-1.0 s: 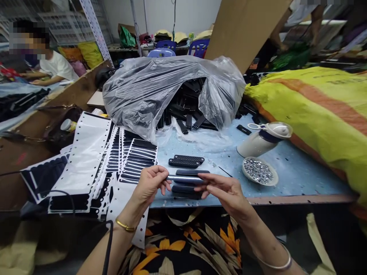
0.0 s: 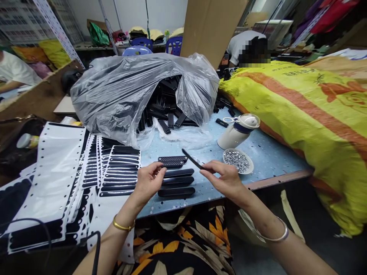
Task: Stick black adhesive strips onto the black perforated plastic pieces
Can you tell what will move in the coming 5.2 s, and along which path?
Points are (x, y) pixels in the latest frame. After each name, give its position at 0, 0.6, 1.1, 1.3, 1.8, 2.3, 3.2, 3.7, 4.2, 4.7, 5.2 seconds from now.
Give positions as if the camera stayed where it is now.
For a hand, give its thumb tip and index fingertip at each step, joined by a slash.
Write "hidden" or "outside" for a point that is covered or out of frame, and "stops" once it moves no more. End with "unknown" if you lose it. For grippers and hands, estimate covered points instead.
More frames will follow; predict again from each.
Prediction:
black adhesive strip: (193, 160) (185, 164) (179, 150) (181, 152) (172, 167) stops
black perforated plastic piece: (178, 173) (177, 179) (173, 178) stops
left hand: (166, 169)/(166, 166) (158, 176)/(161, 171) (156, 166)/(158, 164) (157, 168)/(158, 168) (157, 173)/(159, 167) (158, 173)/(159, 168) (158, 168)/(159, 169) stops
right hand: (200, 169)/(199, 171) (192, 173)/(191, 174) (183, 157)/(184, 159) (187, 158)/(186, 160) (184, 167)/(182, 169) (179, 167)/(180, 172) (179, 169)/(182, 173) (179, 170)/(176, 168) (179, 170)/(176, 168) (192, 167)/(190, 167) (182, 169)/(182, 166)

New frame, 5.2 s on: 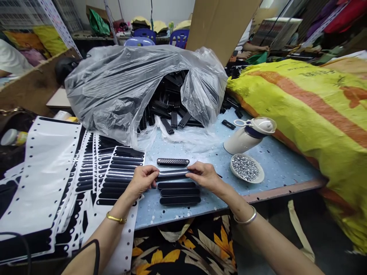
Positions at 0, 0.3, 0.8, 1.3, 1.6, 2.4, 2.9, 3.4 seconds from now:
left hand: (162, 173)/(160, 174) (162, 172)/(160, 173) (162, 173)/(160, 174) (161, 173)/(160, 174) (160, 173)/(160, 174) (160, 172)/(162, 174) (160, 174)/(161, 176) (116, 173)/(121, 168)
right hand: (186, 174)/(185, 171) (185, 175)/(188, 173) (185, 169)/(190, 175) (177, 170)/(182, 173) (179, 165)/(186, 175) (168, 166)/(173, 173) (187, 170)/(184, 173) (189, 171)/(185, 169)

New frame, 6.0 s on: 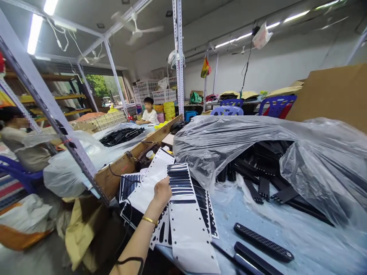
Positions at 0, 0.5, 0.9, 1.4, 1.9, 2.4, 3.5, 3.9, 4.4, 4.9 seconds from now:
black perforated plastic piece: (263, 242) (263, 242) (263, 242) (263, 242) (263, 242) (258, 241) (255, 244) stops
black adhesive strip: hidden hidden (242, 235) (259, 238) (280, 246) (271, 242) (255, 245) stops

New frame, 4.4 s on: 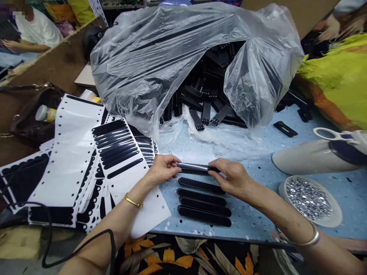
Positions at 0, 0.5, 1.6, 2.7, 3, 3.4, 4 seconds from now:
black perforated plastic piece: (202, 186) (202, 186) (202, 186) (202, 191) (201, 191) (202, 191) (204, 169)
black perforated plastic piece: (196, 170) (197, 170) (201, 171) (204, 188) (204, 188) (205, 187) (207, 164)
black perforated plastic piece: (201, 196) (201, 196) (201, 196) (204, 206) (202, 203) (205, 203) (211, 180)
black perforated plastic piece: (205, 206) (205, 206) (205, 206) (205, 206) (202, 210) (205, 210) (209, 184)
black perforated plastic piece: (204, 216) (204, 216) (204, 216) (204, 216) (202, 217) (202, 216) (204, 187)
black adhesive strip: (196, 167) (196, 167) (198, 169) (202, 181) (202, 181) (202, 181) hidden
left hand: (181, 170)/(182, 164) (182, 167)/(182, 165) (181, 165)/(181, 164) (188, 205)/(190, 173) (180, 215)/(191, 174) (179, 212)/(188, 174) (188, 165)/(179, 157)
right hand: (211, 170)/(208, 172) (210, 170)/(207, 171) (223, 163)/(220, 167) (219, 178)/(217, 179) (210, 223)/(214, 181) (218, 223)/(216, 187) (225, 171)/(220, 176)

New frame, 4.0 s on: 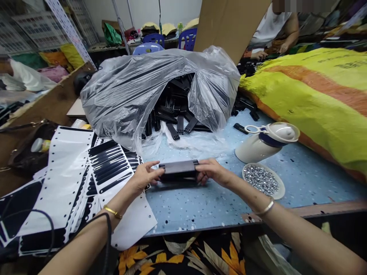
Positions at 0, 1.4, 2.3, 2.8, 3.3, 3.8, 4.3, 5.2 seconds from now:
black perforated plastic piece: (179, 170) (174, 155) (174, 155) (174, 155) (174, 155) (177, 166) (177, 170) (177, 174)
black perforated plastic piece: (179, 165) (170, 149) stops
black perforated plastic piece: (179, 175) (170, 180) stops
black perforated plastic piece: (179, 180) (171, 187) stops
black perforated plastic piece: (179, 184) (176, 190) (175, 195) (176, 186) (180, 192) stops
left hand: (165, 168)/(161, 164) (162, 189)/(158, 181) (165, 198)/(162, 192) (160, 192)/(161, 176) (162, 177)/(163, 165) (163, 165)/(165, 160) (162, 164)/(167, 166) (156, 156)/(161, 149)
right hand: (193, 168)/(194, 174) (191, 189)/(194, 184) (191, 196)/(193, 200) (189, 190)/(192, 172) (192, 161)/(192, 156) (189, 159)/(187, 159) (188, 164)/(188, 169) (190, 158)/(188, 156)

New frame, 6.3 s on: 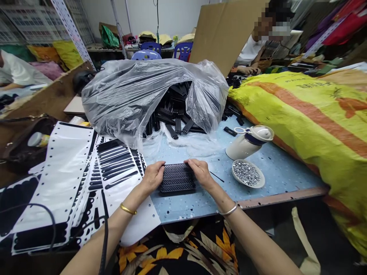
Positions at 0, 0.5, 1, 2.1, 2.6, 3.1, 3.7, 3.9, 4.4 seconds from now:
white backing sheet of black strips: (125, 189) (125, 189) (125, 189) (122, 208) (131, 210) (117, 207) (121, 199) stops
black adhesive strip: (122, 180) (122, 180) (122, 180) (115, 199) (120, 200) (157, 166) (172, 205) (176, 206) (180, 200)
left hand: (163, 166)/(167, 163) (163, 166)/(166, 160) (115, 182)/(114, 176) (110, 204)/(111, 202) (122, 204)/(122, 208) (100, 197)/(102, 191) (160, 199)/(155, 206) (162, 198)/(158, 206) (162, 200)/(157, 194)
right hand: (187, 159)/(183, 164) (190, 159)/(182, 164) (185, 186)/(184, 184) (117, 203)/(121, 200) (120, 194)/(127, 195) (174, 173)/(172, 167) (193, 207)/(186, 198) (188, 207)/(186, 199) (196, 203)/(191, 201)

